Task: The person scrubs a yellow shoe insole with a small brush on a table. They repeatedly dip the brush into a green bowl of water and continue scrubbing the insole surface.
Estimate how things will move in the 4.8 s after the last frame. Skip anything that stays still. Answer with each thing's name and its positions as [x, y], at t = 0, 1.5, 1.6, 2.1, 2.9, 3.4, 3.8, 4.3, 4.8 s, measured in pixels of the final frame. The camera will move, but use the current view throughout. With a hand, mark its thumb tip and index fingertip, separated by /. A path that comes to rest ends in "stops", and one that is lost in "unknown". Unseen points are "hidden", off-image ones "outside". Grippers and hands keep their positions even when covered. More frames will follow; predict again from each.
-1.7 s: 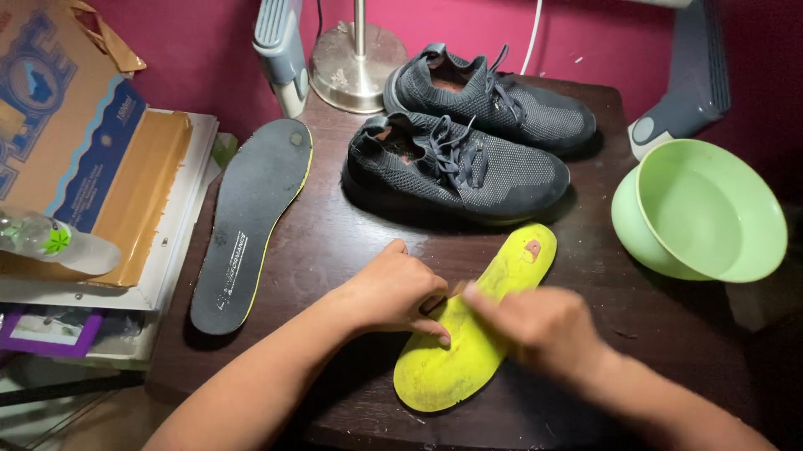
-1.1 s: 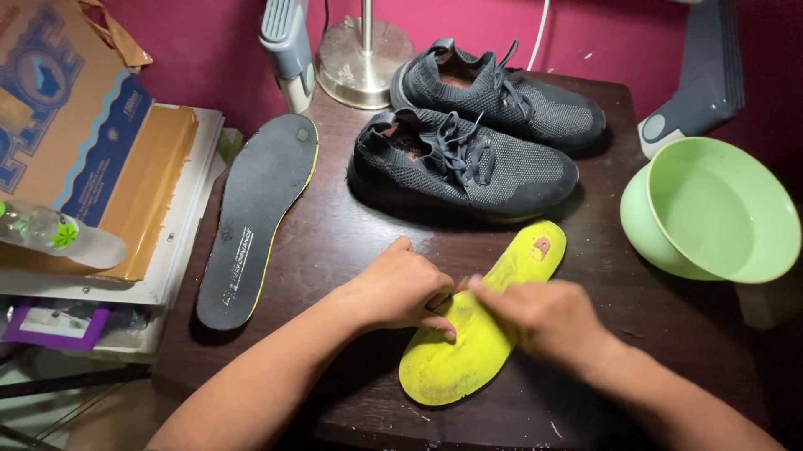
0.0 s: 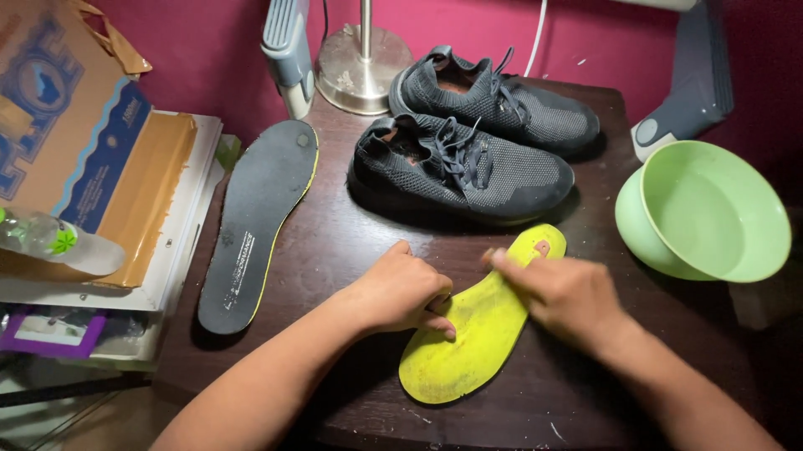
yellow shoe insole: [483, 317] [473, 318] [458, 329] [460, 341] [465, 353] [463, 353] stops
yellow toothbrush: [558, 293] [576, 284] [569, 290] [571, 297] [552, 311] [548, 315] [549, 316] [558, 305] [573, 294]
left hand: [447, 334]/[426, 309] [435, 322]/[415, 307] [428, 333]/[400, 324] [446, 336]/[432, 326] [444, 346]/[429, 327] [445, 348]/[429, 328] [446, 347]/[431, 328] [448, 350]/[435, 331] [446, 357]/[435, 338]
right hand: [514, 279]/[494, 260] [530, 263]/[504, 251] [529, 276]/[495, 257] [519, 292]/[506, 279] [493, 308]/[475, 295] [494, 315]/[476, 312] [491, 319]/[472, 312] [497, 302]/[477, 293] [512, 290]/[494, 285]

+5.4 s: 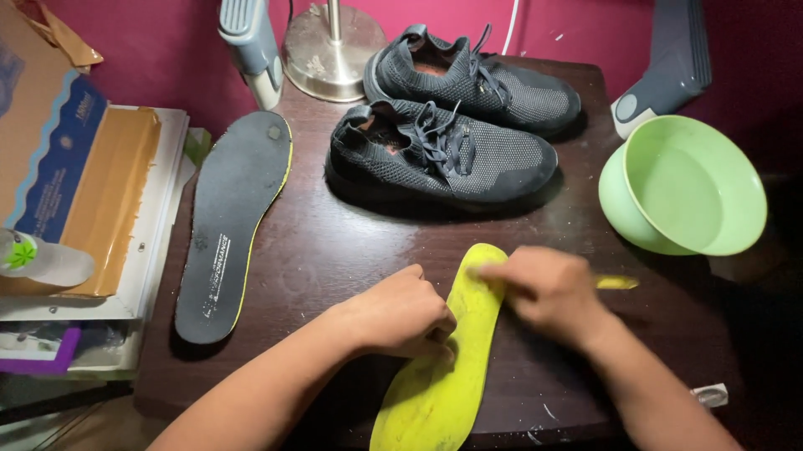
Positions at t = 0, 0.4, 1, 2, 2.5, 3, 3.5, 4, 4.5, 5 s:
yellow toothbrush: [555, 276] [539, 289] [566, 263] [574, 269] [545, 297] [574, 271] [572, 277] [546, 294] [550, 273] [570, 254]
left hand: [442, 357]/[427, 343] [444, 354]/[425, 338] [446, 352]/[429, 338] [443, 350]/[427, 337] [444, 345]/[428, 330] [443, 330]/[429, 319] [450, 328]/[431, 315] [447, 323]/[431, 313] [446, 353]/[425, 335] [451, 348]/[470, 313]
right hand: [500, 279]/[478, 272] [482, 294]/[462, 288] [507, 268]/[491, 257] [516, 274]/[495, 264] [497, 306]/[477, 312] [516, 279]/[496, 274] [511, 277]/[496, 272] [502, 300]/[473, 298] [500, 282]/[482, 276] [520, 243]/[503, 238]

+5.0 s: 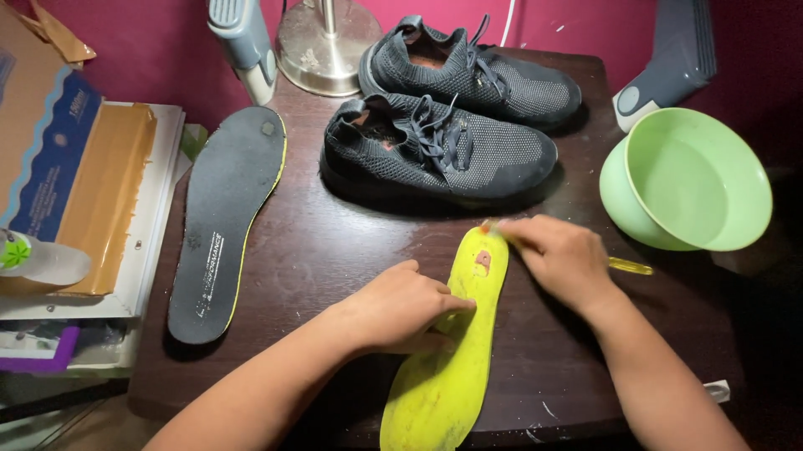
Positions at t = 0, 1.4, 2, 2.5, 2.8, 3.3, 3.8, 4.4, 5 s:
yellow shoe insole: [457, 345] [405, 360] [406, 365] [407, 367] [408, 368] [407, 367] [408, 366] [409, 364] [405, 356]
yellow toothbrush: [568, 249] [543, 271] [551, 271] [539, 283] [537, 294] [551, 275] [535, 285] [539, 282] [536, 299]
left hand: [447, 345]/[467, 310] [451, 343]/[439, 323] [453, 352]/[432, 328] [454, 352]/[432, 327] [455, 352]/[432, 326] [455, 349]/[433, 326] [454, 348]/[432, 325] [454, 348]/[433, 323] [472, 292]/[479, 265]
right hand: [518, 239]/[500, 234] [487, 304]/[489, 293] [482, 276]/[488, 277] [470, 282]/[467, 274] [468, 291]/[466, 287] [481, 259]/[477, 252] [481, 257]/[471, 253] [476, 264]/[475, 263] [498, 277]/[486, 275]

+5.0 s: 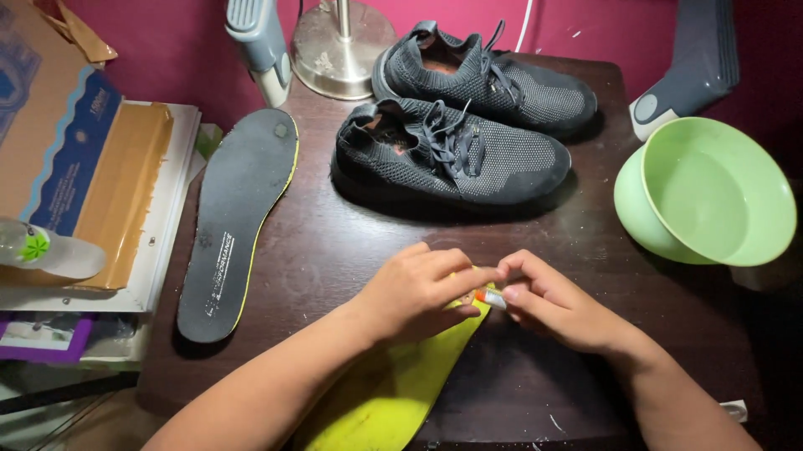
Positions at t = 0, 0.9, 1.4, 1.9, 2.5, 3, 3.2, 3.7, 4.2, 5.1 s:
yellow shoe insole: [412, 366] [409, 366] [407, 366] [407, 368] [424, 359] [424, 359] [418, 360] [399, 345] [399, 345] [415, 348]
yellow toothbrush: [547, 312] [534, 303] [532, 313] [542, 319] [777, 199] [783, 208] [764, 209] [539, 288] [521, 300] [526, 317]
left hand: [481, 303]/[489, 276] [489, 286]/[469, 280] [465, 280]/[459, 282] [493, 300]/[486, 295] [469, 274]/[462, 278] [467, 277]/[455, 283] [464, 343]/[480, 256] [434, 342]/[457, 247] [425, 351]/[453, 244] [439, 354]/[468, 245]
right hand: [508, 288]/[496, 285] [508, 299]/[504, 288] [499, 303]/[496, 298] [505, 310]/[498, 296] [759, 201]/[753, 185] [773, 218]/[767, 198] [766, 216]/[756, 209] [513, 307]/[488, 279] [506, 310]/[472, 302] [515, 326]/[473, 302]

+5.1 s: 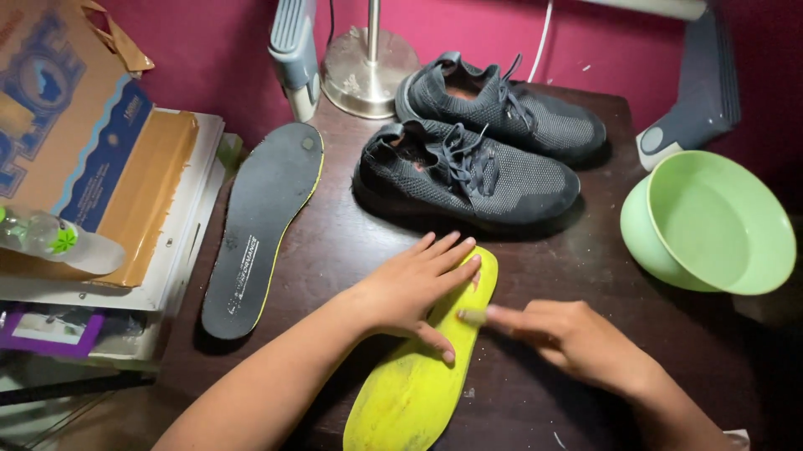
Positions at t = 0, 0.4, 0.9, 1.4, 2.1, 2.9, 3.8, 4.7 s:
yellow shoe insole: [424, 356] [423, 357] [423, 355] [409, 349] [406, 354] [411, 349] [421, 350] [421, 358]
yellow toothbrush: [533, 331] [557, 297] [575, 293] [523, 287] [520, 309] [524, 301] [524, 306] [523, 328]
left hand: [447, 364]/[479, 260] [446, 364]/[484, 268] [450, 365]/[481, 266] [431, 354]/[443, 275] [433, 345]/[435, 273] [438, 341]/[441, 271] [446, 342]/[448, 275] [442, 356]/[449, 285]
right hand: [521, 339]/[483, 314] [554, 309]/[509, 279] [558, 292]/[521, 262] [509, 295]/[488, 273] [510, 316]/[485, 304] [514, 309]/[490, 290] [518, 318]/[489, 301] [517, 338]/[487, 329]

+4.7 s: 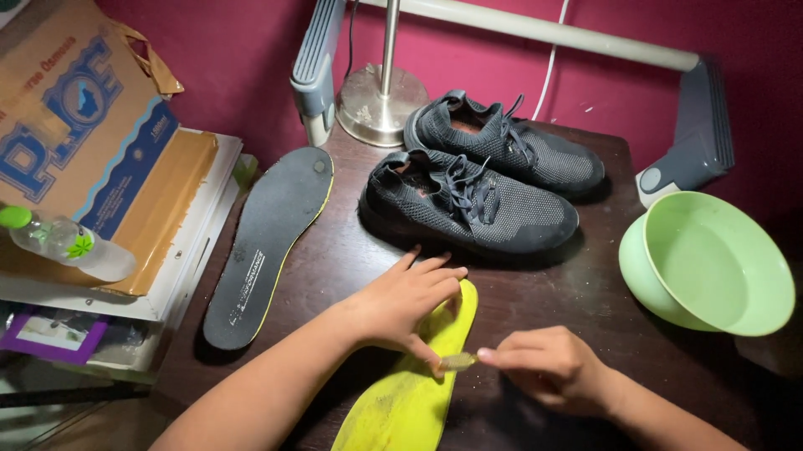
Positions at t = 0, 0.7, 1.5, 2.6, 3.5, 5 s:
yellow shoe insole: [413, 382] [413, 384] [412, 384] [412, 384] [418, 381] [426, 391]
yellow toothbrush: [514, 357] [520, 331] [518, 330] [520, 345] [522, 338] [514, 347]
left hand: [434, 382]/[445, 310] [438, 380]/[469, 284] [439, 377]/[471, 284] [438, 379]/[471, 283] [448, 370]/[471, 274] [460, 387]/[468, 277]
right hand: [509, 367]/[479, 356] [508, 339]/[491, 330] [507, 341]/[489, 329] [503, 354]/[477, 341] [503, 343]/[477, 325] [508, 358]/[483, 345]

